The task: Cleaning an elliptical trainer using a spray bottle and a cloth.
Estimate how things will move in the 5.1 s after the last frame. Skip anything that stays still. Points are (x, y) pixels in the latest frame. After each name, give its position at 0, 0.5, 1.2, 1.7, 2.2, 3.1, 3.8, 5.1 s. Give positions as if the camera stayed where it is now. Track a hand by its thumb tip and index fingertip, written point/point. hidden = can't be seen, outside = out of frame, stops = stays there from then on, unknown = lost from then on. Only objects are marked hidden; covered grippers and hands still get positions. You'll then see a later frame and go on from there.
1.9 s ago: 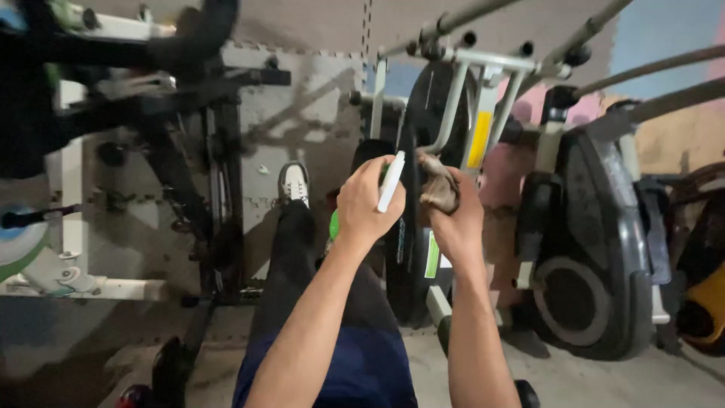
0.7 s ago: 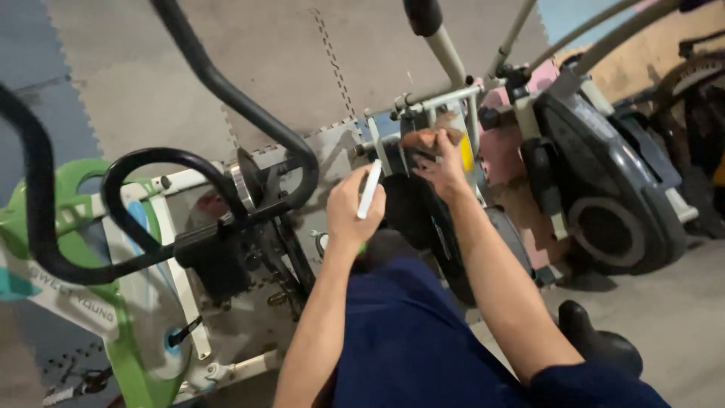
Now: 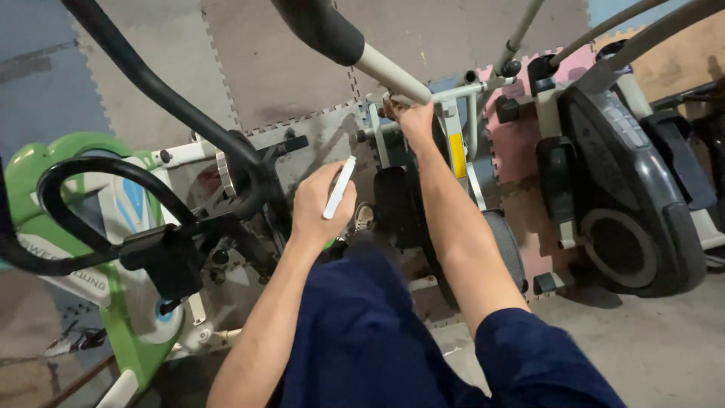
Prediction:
green spray bottle with white trigger head: (335, 207) (357, 199) (303, 204) (261, 196) (242, 179) (260, 199) (234, 161) (273, 34)
brownish cleaning cloth: (397, 105) (404, 93) (383, 27) (321, 8) outside outside (360, 64) (369, 65)
left hand: (348, 183)/(347, 164) (371, 168)/(374, 146) (314, 174)/(316, 147) (272, 160)/(270, 126) (264, 140)/(256, 91) (281, 156)/(269, 111) (253, 129)/(257, 92) outside
right hand: (392, 106)/(395, 93) (408, 101)/(406, 57) (377, 61)/outside (312, 34)/outside (314, 48)/outside (323, 13)/outside (362, 76)/(356, 21) (383, 86)/(376, 41)

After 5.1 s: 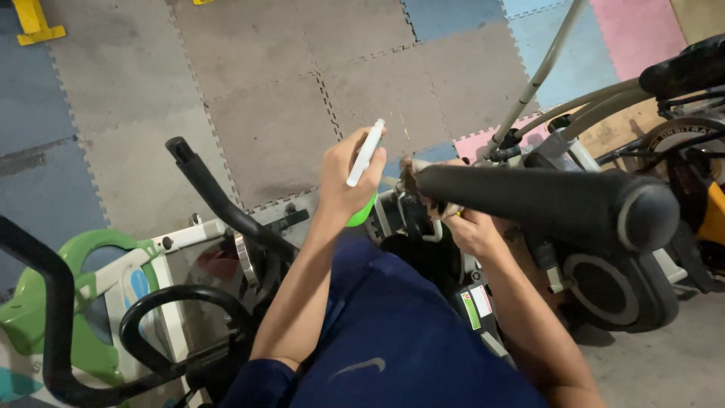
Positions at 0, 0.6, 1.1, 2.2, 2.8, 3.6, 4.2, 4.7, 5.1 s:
green spray bottle with white trigger head: (362, 184) (391, 77) outside outside (458, 10) (418, 79) (374, 132) (376, 132) (394, 124)
brownish cleaning cloth: (428, 193) (479, 155) (502, 135) (449, 207) (390, 123) (391, 98) (358, 141) (360, 143) (391, 165)
left hand: (380, 150)/(381, 132) (425, 113)/(443, 100) (448, 96)/(477, 98) (453, 12)/(481, 33) (406, 67)/(450, 78) (375, 78)/(405, 104) (358, 121)/(371, 130) (375, 126)/(384, 135) (426, 145)/(434, 149)
right hand: (440, 207)/(434, 177) (480, 165)/(487, 140) (491, 152)/(505, 129) (451, 210)/(455, 218) (402, 126)/(393, 128) (398, 89)/(396, 102) (360, 135)/(360, 144) (360, 138)/(362, 150) (398, 163)/(392, 167)

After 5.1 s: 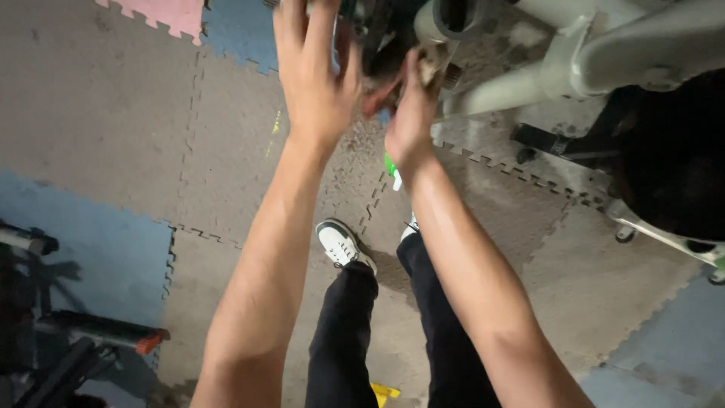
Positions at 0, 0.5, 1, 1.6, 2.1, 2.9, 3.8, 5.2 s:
brownish cleaning cloth: (424, 68) (392, 41) hidden hidden hidden hidden (396, 27) (408, 12)
black elliptical flywheel: (374, 28) (369, 8) (379, 21) (378, 48) (372, 43) (372, 47) (365, 43) (366, 58)
left hand: (345, 31)/outside (341, 61)/(337, 21) (389, 52)/(337, 3) (396, 57)/(346, 0) (376, 60)/(334, 13) (384, 54)/(344, 1) (367, 74)/(335, 30) (369, 72)/(321, 15)
right hand: (414, 58)/(413, 63) (402, 25)/(413, 2) outside (402, 10)/outside (400, 27)/(407, 3) (388, 34)/(380, 26) (408, 23)/outside (403, 22)/(394, 6)

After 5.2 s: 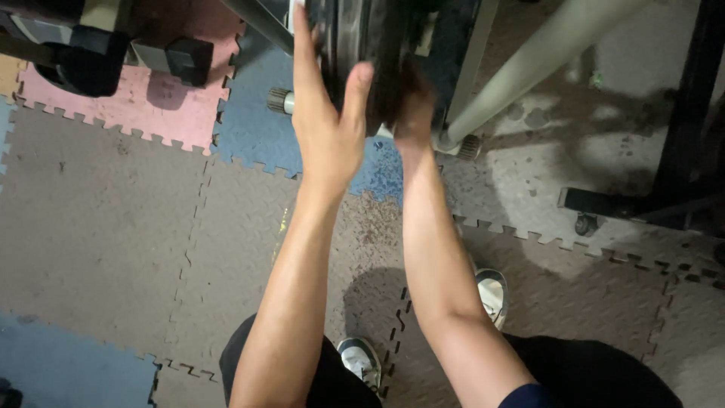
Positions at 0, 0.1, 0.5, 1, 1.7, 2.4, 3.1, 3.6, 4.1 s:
brownish cleaning cloth: (408, 38) (409, 38) (404, 31) (396, 21) (416, 21) (412, 32) hidden hidden hidden
left hand: (366, 65)/(295, 10) (352, 98)/(314, 64) (333, 82)/(284, 34) (362, 135)/(319, 96) (364, 117)/(316, 81) (386, 67)/(307, 22) (369, 135)/(318, 100) (389, 115)/(323, 62) (387, 128)/(315, 91)
right hand: (406, 69)/(394, 58) (413, 29)/(406, 14) (398, 75)/(401, 57) outside (414, 23)/outside (412, 28)/(408, 13) (405, 31)/(413, 1) (418, 27)/(434, 1) unknown

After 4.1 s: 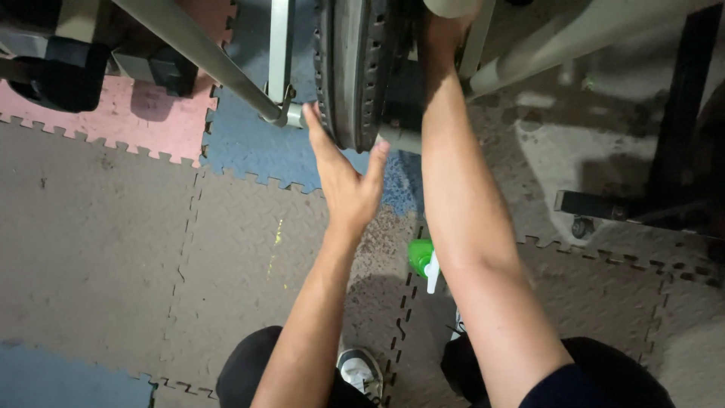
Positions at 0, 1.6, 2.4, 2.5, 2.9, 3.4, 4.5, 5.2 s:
green spray bottle with white trigger head: (425, 261) (377, 209) (286, 210) (280, 212) (262, 209) (247, 219) hidden hidden
brownish cleaning cloth: hidden (449, 145) hidden hidden hidden hidden outside hidden
black elliptical flywheel: (353, 68) (387, 24) stops
left hand: (385, 142)/(309, 106) (420, 215)/(391, 195) (360, 205)/(362, 194) (355, 206)/(356, 194) (345, 201)/(343, 186) (340, 205)/(333, 188) unknown

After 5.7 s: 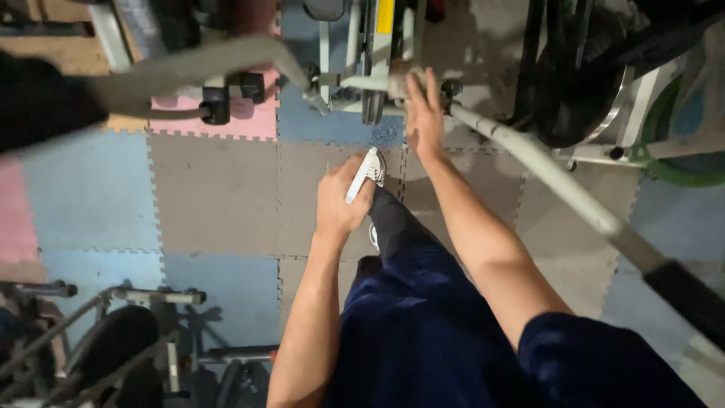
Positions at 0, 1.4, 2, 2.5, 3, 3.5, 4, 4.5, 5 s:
green spray bottle with white trigger head: (358, 184) (280, 120) (248, 134) (255, 143) (255, 149) (264, 158) (257, 176) (229, 194) (189, 191)
brownish cleaning cloth: (403, 84) (338, 61) (332, 72) (351, 96) (346, 75) (334, 58) (298, 85) (192, 55) (291, 56)
left hand: (367, 177)/(370, 161) (289, 119)/(304, 97) (257, 133)/(276, 112) (263, 142)/(279, 122) (265, 146)/(275, 121) (273, 153)/(278, 128) (266, 162)/(266, 145) (237, 178)/(234, 165) (202, 177)/(191, 163)
right hand: (413, 100)/(412, 76) (335, 77)/(333, 63) (338, 94)/(324, 78) (352, 93)/(362, 87) (345, 87)/(347, 77) (331, 86)/(322, 60) (298, 95)/(299, 59) (234, 78)/(187, 30) (300, 83)/(286, 46)

